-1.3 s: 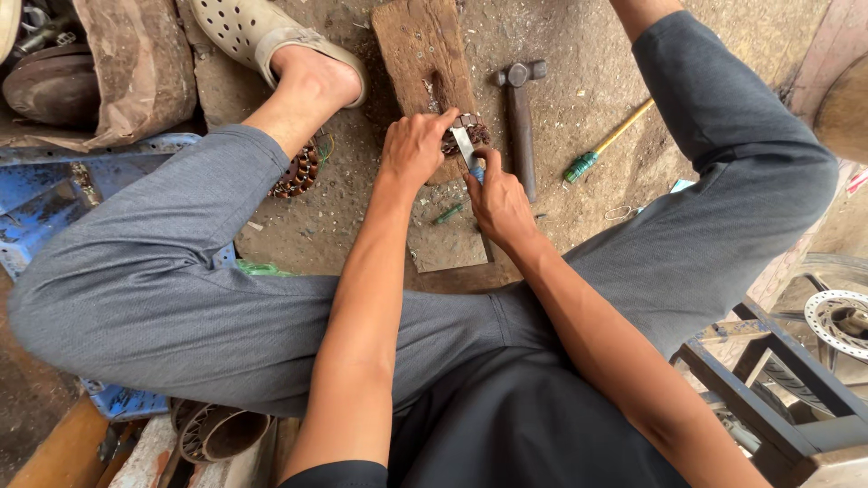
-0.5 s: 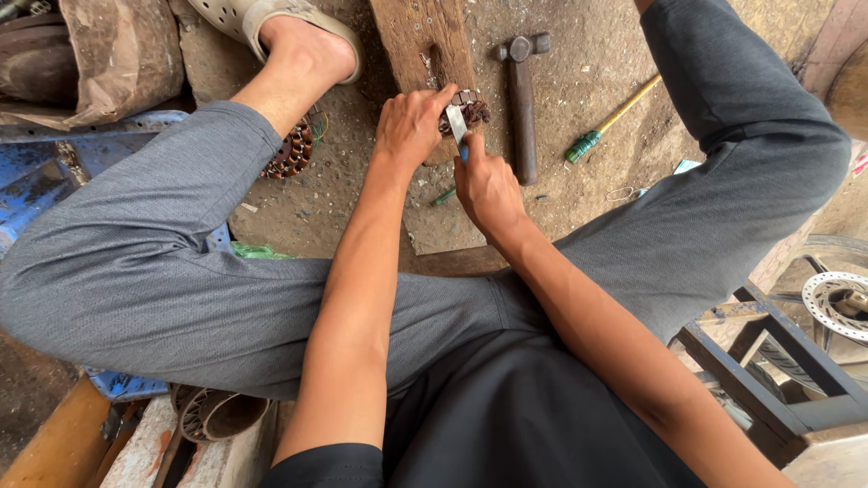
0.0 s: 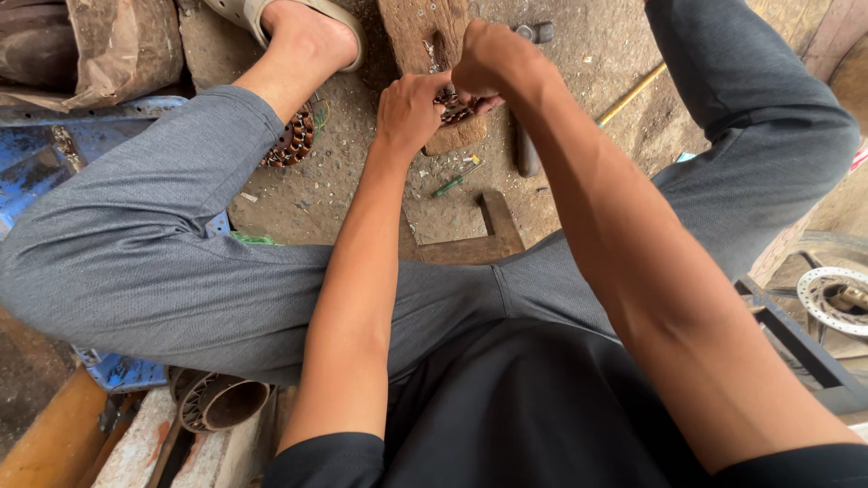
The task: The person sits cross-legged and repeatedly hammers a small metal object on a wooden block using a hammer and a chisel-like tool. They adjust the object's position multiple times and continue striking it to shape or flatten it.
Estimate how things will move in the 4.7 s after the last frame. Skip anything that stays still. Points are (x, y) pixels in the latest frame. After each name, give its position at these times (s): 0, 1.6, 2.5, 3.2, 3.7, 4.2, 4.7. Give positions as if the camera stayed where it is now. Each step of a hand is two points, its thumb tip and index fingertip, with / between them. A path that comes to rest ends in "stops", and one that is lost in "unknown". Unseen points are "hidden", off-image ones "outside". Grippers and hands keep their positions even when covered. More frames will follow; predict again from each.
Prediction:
ball-peen hammer with wooden handle: (525, 129) (525, 129) (614, 10) (586, 2) (529, 130) (664, 44) (548, 106)
blue-handled chisel: (472, 89) (448, 98) (465, 97) (459, 116) (460, 119) (463, 117) (458, 126)
left hand: (442, 91)/(461, 61) (463, 112)/(467, 98) (471, 112)/(475, 106) (469, 121)/(462, 104) (463, 124)/(462, 102) (464, 134)/(461, 109) (447, 126)/(463, 106)
right hand: (469, 91)/(475, 87) (525, 53)/(549, 53) (611, 69)/(609, 35) (602, 79)/(615, 52) (587, 151)/(600, 131) (591, 143)/(609, 117) (555, 145)/(575, 107)

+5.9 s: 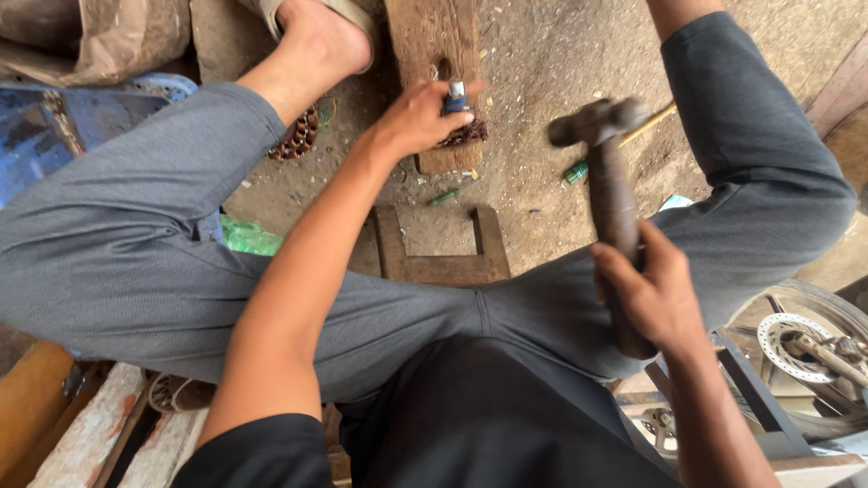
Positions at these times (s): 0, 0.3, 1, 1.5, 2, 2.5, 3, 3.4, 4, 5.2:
ball-peen hammer with wooden handle: (610, 203) (594, 208) (605, 201) (610, 201) (600, 202) (588, 200) (588, 197) (585, 200) (581, 199) (510, 197)
blue-handled chisel: (456, 100) (449, 102) (426, 62) (441, 112) (445, 122) (444, 102) (447, 118) (443, 114) (448, 127) (464, 134)
left hand: (466, 124)/(477, 88) (469, 122)/(478, 105) (460, 87)/(461, 71) (463, 126)/(466, 110) (460, 128)/(476, 107) (461, 122)/(466, 106) (460, 133)/(472, 110) (463, 134)/(468, 115) (460, 134)/(476, 115) (451, 141)/(475, 123)
right hand: (596, 248)/(605, 246) (583, 255)/(593, 250) (591, 240)/(599, 242) (591, 239)/(597, 241) (584, 242)/(592, 242) (574, 241)/(583, 240) (572, 239)/(580, 234) (569, 240)/(579, 237) (566, 240)/(578, 236) (543, 243)/(560, 196)

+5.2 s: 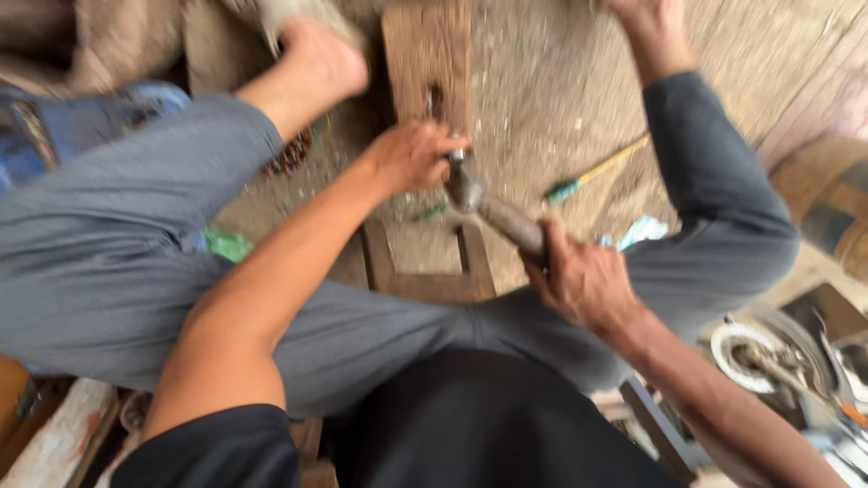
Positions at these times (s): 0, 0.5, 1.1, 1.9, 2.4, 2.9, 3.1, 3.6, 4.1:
ball-peen hammer with wooden handle: (505, 221) (610, 193) (699, 286) (691, 276) (691, 276) (692, 274) (682, 266) (515, 170) (557, 171)
blue-handled chisel: (454, 153) (449, 143) (434, 97) (435, 103) (432, 116) (448, 124) (455, 123) (452, 143) (464, 140)
left hand: (442, 159)/(466, 143) (444, 149)/(463, 132) (447, 125)/(438, 112) (452, 115)/(422, 104) (450, 124)/(436, 127) (457, 127)/(448, 131) (459, 128)/(454, 139) (457, 136)/(457, 130) (464, 144)/(462, 138)
right hand: (534, 266)/(551, 222) (596, 244)/(606, 236) (680, 307)/(664, 305) (682, 293)/(661, 295) (682, 292)/(662, 295) (681, 292)/(663, 296) (656, 285)/(653, 293) (534, 217)/(557, 176) (560, 220)/(576, 210)

